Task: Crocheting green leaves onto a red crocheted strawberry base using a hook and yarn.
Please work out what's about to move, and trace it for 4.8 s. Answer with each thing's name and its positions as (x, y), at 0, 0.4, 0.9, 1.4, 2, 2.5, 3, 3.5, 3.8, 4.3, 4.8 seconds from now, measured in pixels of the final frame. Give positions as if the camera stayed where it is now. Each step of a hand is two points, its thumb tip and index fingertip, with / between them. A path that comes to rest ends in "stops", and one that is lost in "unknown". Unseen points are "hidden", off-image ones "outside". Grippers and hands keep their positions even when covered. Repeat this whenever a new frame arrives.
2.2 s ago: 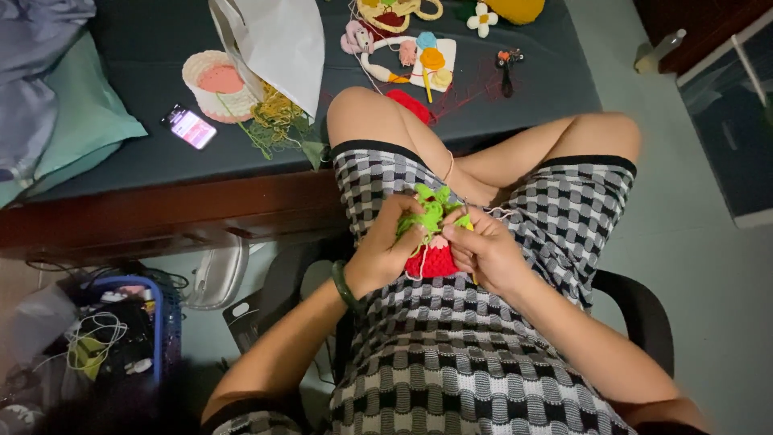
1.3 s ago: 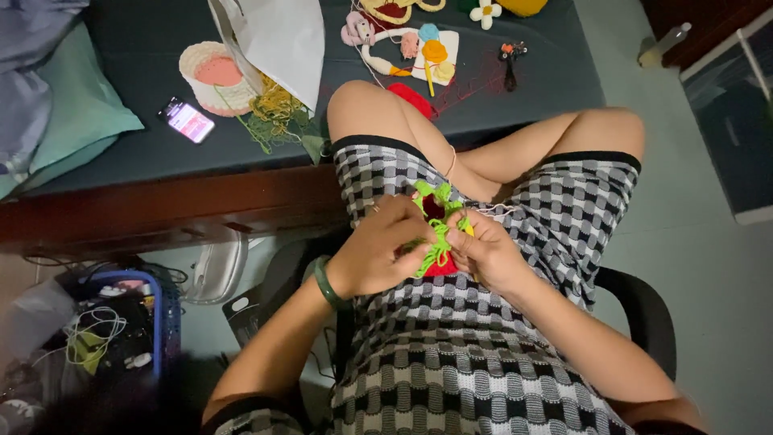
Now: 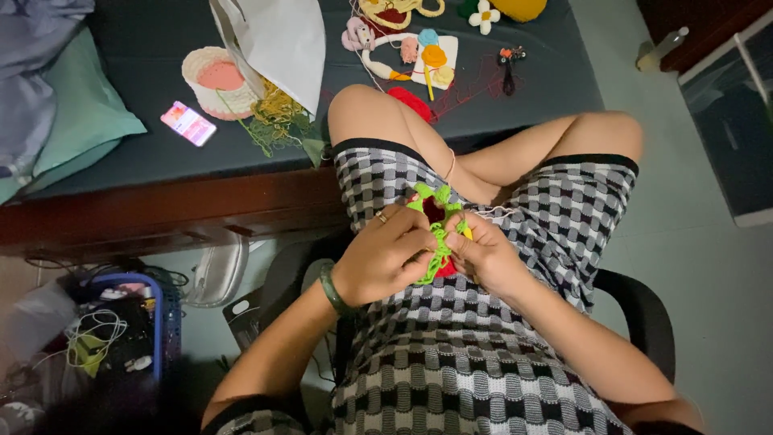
red crocheted strawberry with green leaves: (440, 242) (441, 244) (437, 241) (433, 230) (433, 222) (429, 230) (428, 225) (425, 225) (428, 223) (440, 230) (443, 238)
yellow-handled crochet hook: (467, 236) (466, 236) (480, 241) (486, 235) (468, 251) (472, 249) (480, 246) (474, 242) (470, 229) (470, 224) (481, 215)
bright green yarn bundle: (434, 257) (437, 252) (442, 229) (452, 205) (430, 256) (396, 221) (283, 148) (238, 17) (308, 123) stops
left hand: (430, 247)/(431, 246) (426, 249)/(428, 251) (411, 253)/(422, 238) (432, 266)/(437, 268) (431, 251)/(419, 200) (387, 224)/(389, 204) (267, 154)/(259, 138) (239, 23)/(229, 2) (422, 155)/(419, 134) (446, 208)/(452, 184) (450, 213)/(458, 196)
right hand: (448, 236)/(443, 239) (446, 236)/(443, 240) (466, 214)/(463, 220) (483, 206)/(476, 203) (451, 231)/(444, 228) (453, 227)/(447, 231) (467, 217)/(465, 219) (453, 228)/(453, 240) (453, 237)/(441, 226) (458, 232)/(452, 205) (472, 225)/(458, 203)

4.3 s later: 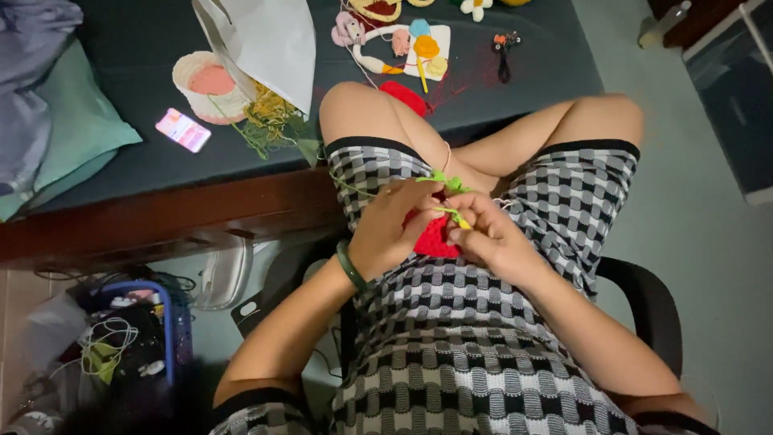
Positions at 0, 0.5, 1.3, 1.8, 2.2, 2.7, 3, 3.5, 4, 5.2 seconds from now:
red crocheted strawberry with green leaves: (435, 232) (437, 242) (430, 255) (429, 255) (430, 255) (429, 256) (430, 256) (432, 256) stops
left hand: (440, 210)/(444, 185) (443, 216)/(450, 198) (445, 217)/(442, 193) (440, 214)/(434, 184) (439, 219)/(435, 190) (435, 222)/(436, 191) (434, 226)/(439, 194) (441, 226)/(446, 204) (438, 228)/(444, 218) (446, 235)/(445, 220)
right hand: (453, 233)/(447, 206) (465, 227)/(450, 206) (464, 227)/(452, 214) (460, 226)/(458, 206) (468, 229)/(465, 213) (482, 225)/(471, 222) (486, 230)/(479, 229) (477, 235)/(460, 218) (477, 235)/(465, 224) (470, 237)/(452, 224)

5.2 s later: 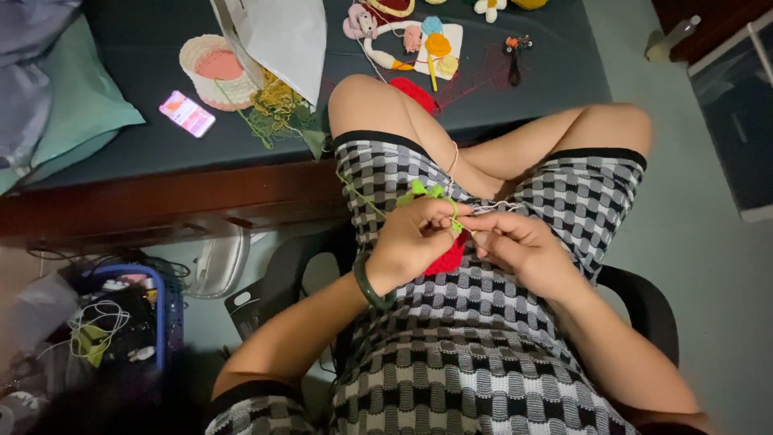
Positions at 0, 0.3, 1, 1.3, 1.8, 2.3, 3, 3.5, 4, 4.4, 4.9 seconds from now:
yellow-handled crochet hook: (476, 238) (483, 250) (474, 225) (476, 225) (480, 228) (482, 237) (485, 225) (473, 230) stops
left hand: (455, 233)/(456, 218) (454, 228)/(464, 197) (447, 222)/(453, 218) (449, 226)/(459, 206) (445, 225)/(457, 198) (455, 236)/(462, 186) (454, 225)/(458, 178) (454, 226)/(462, 204) (450, 225)/(456, 199) (448, 222)/(451, 186) (456, 218)/(454, 189)
right hand: (479, 236)/(462, 222) (475, 231)/(460, 217) (476, 233)/(473, 221) (485, 235)/(476, 229) (493, 239)/(486, 240) (492, 242)/(470, 225) (491, 234)/(478, 216) (511, 240)/(474, 225) (504, 244)/(470, 228) (495, 244)/(471, 227) (476, 229)/(468, 214)

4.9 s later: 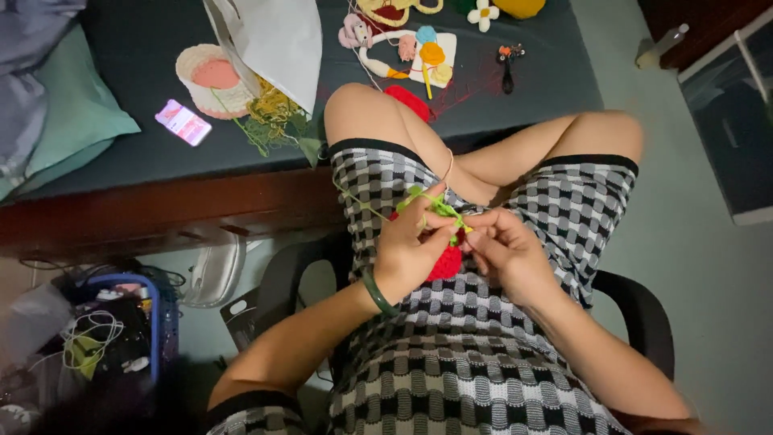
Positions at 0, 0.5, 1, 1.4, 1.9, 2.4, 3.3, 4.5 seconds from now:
yellow-handled crochet hook: (467, 230) (468, 228) (483, 241) (473, 237) (468, 239) (471, 230) (482, 241) (476, 235)
left hand: (452, 224)/(451, 195) (443, 227)/(431, 179) (453, 235)/(447, 179) (454, 237)/(456, 206) (450, 242)/(459, 203) (451, 233)/(440, 177) (456, 240)/(455, 188) (445, 243)/(455, 191)
right hand: (473, 235)/(464, 219) (494, 242)/(469, 226) (487, 250)/(466, 232) (481, 245)/(457, 226) (473, 245)/(454, 233) (473, 239)/(474, 210) (496, 249)/(468, 225) (496, 244)/(480, 241)

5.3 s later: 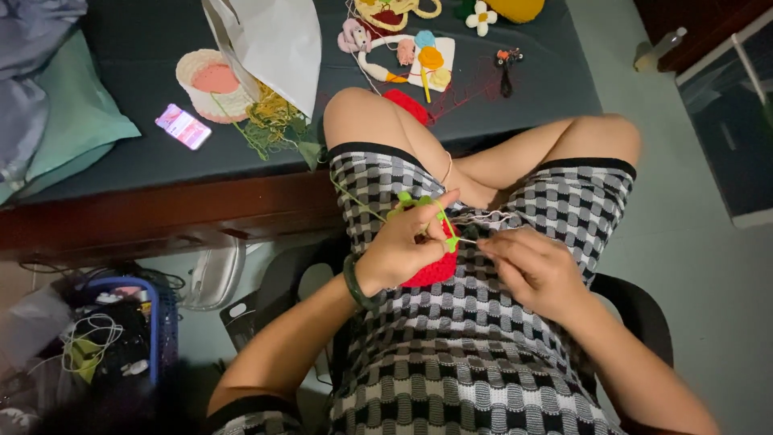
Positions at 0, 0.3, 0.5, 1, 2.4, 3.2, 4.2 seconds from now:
yellow-handled crochet hook: (475, 243) (479, 251) (481, 253) (480, 259) (468, 252) (470, 238) (467, 243)
left hand: (444, 249)/(453, 198) (440, 246)/(452, 203) (445, 252)/(462, 205) (451, 243)/(454, 192) (447, 249)/(457, 204) (450, 239)/(443, 199) (453, 245)/(450, 225)
right hand: (497, 254)/(483, 252) (494, 256)/(480, 252) (490, 261)/(464, 239) (473, 244)/(456, 217) (502, 264)/(468, 250) (498, 250)/(473, 234) (477, 246)/(456, 233)

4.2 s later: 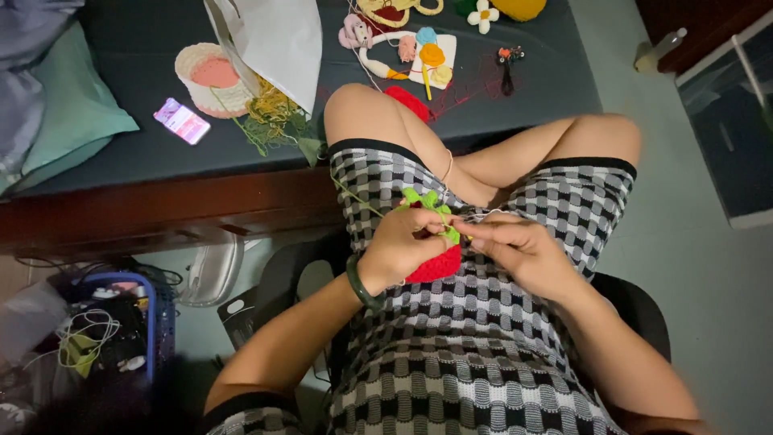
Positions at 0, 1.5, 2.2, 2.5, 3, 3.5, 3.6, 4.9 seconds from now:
yellow-handled crochet hook: (470, 239) (479, 237) (472, 247) (466, 227) (477, 236) (497, 257) (500, 256) (488, 253)
left hand: (455, 241)/(452, 221) (449, 240)/(448, 185) (450, 239)/(461, 199) (445, 229)/(444, 188) (448, 236)/(449, 198) (445, 248)/(467, 208) (444, 247)/(471, 209) (448, 251)/(475, 214)
right hand: (480, 243)/(458, 229) (493, 245)/(481, 240) (482, 252)/(459, 237) (471, 232)/(470, 212) (482, 246)/(477, 242) (500, 260)/(487, 259) (497, 260)/(485, 259) (502, 259)/(475, 243)

